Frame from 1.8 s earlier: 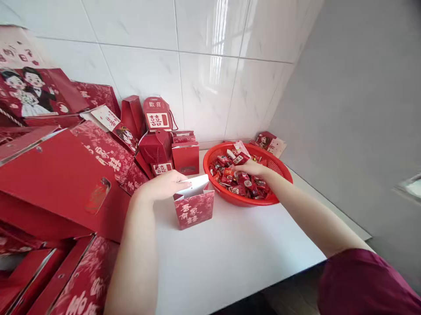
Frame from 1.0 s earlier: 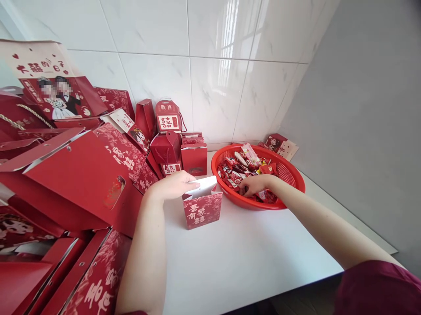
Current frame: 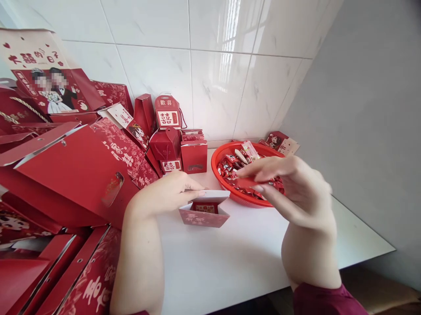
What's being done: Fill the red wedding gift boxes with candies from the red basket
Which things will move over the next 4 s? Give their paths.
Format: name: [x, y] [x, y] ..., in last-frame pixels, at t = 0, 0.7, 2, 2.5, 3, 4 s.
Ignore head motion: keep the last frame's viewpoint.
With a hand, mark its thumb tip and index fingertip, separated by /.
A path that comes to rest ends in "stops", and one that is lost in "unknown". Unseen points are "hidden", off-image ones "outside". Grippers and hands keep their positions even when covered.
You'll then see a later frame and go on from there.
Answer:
red floral gift box: [205, 211] [206, 204] [200, 198] [200, 196] [201, 197] [195, 165]
red wrapped candy: [246, 183] [226, 235] hidden hidden hidden hidden
left hand: [207, 193]/[203, 202] [200, 185]/[218, 174] unknown
right hand: [260, 186]/[261, 185] [248, 232]/[238, 256] [206, 180]/[209, 188] [208, 181]/[207, 186] [208, 181]/[204, 183] [202, 154]/[200, 153]

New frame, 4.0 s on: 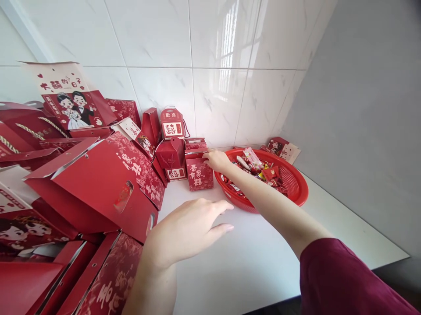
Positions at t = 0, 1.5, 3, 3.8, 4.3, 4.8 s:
red floral gift box: [200, 172] [173, 181] stops
plain red gift box with window: [97, 185] [97, 185] [97, 185] [97, 185] [97, 185] [128, 148]
left hand: [232, 226]/[236, 211] [239, 236]/[238, 218] [227, 224]/[227, 208] unknown
right hand: [206, 161]/[204, 160] [185, 171]/[179, 164] [264, 210]/[250, 200] [209, 202]/[204, 198] [170, 239]/[162, 233] unknown

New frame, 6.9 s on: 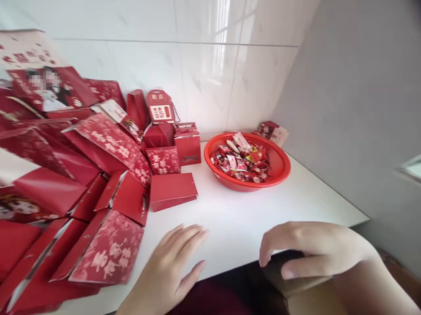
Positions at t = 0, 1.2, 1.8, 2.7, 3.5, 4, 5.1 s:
plain red gift box with window: [173, 190] [166, 184] [166, 189] [175, 182] [175, 188] [170, 174] [166, 179]
right hand: [283, 272]/[264, 267] [184, 174]/[185, 169] [201, 192]/[192, 187] [190, 172]/[196, 178] [187, 168]/[192, 175] [194, 165]/[188, 165] [193, 172]/[182, 171]

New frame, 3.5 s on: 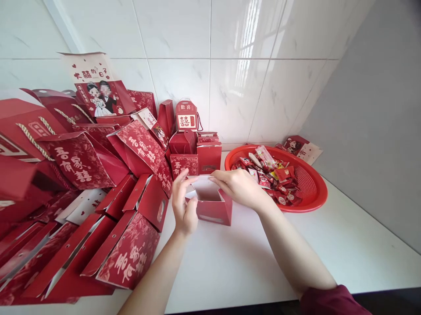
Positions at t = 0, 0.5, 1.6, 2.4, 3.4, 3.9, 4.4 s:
plain red gift box with window: [210, 202] [208, 187] [205, 193] [211, 210] [214, 165] [210, 164] [212, 160]
left hand: [194, 197]/[198, 182] [198, 203]/[200, 194] [196, 209]/[182, 192] [191, 191]/[200, 192] [193, 163]/[184, 153] [198, 163]/[188, 149] [233, 172]/[234, 164]
right hand: [214, 179]/[218, 186] [222, 177]/[216, 175] [222, 184]/[211, 181] [215, 197]/[220, 203] [228, 155]/[221, 151] [209, 159]/[211, 151] [277, 166]/[279, 170]

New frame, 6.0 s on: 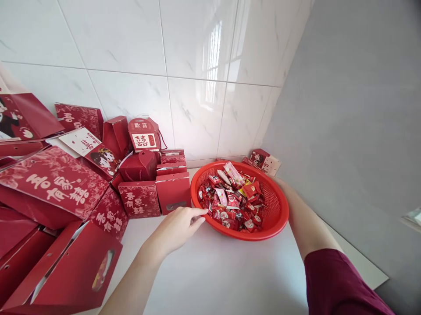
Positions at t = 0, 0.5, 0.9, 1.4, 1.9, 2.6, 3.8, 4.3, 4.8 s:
red floral gift box: hidden [251, 161] [253, 161] [233, 121] [166, 285] [164, 240] [166, 251] [171, 254] [168, 257]
left hand: [204, 217]/[209, 211] [206, 219]/[210, 211] [205, 220]/[209, 211] [172, 209]/[178, 210] [164, 248]/[174, 215] [149, 230]/[153, 211] [160, 231]/[166, 215] [167, 229]/[164, 240] [165, 232]/[163, 239]

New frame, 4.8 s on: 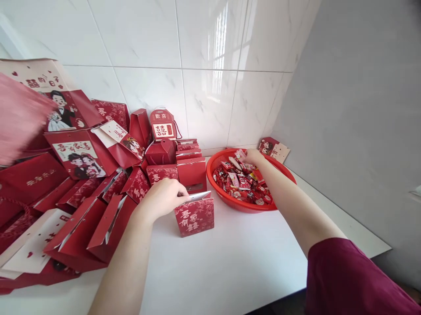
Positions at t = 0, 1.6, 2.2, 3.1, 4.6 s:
red floral gift box: [195, 215] [194, 214] [195, 213] [196, 214] [204, 213]
red and white wrapped candies: hidden hidden hidden [233, 172] [207, 202]
left hand: [191, 197]/[189, 203] [182, 207]/[199, 193] [182, 206]/[200, 193] [183, 208]/[200, 196] [208, 213]/[208, 209]
right hand: [237, 147]/[238, 143] [241, 161]/[236, 164] [231, 178]/[234, 173] [234, 178]/[233, 176] [212, 203]/[209, 201]

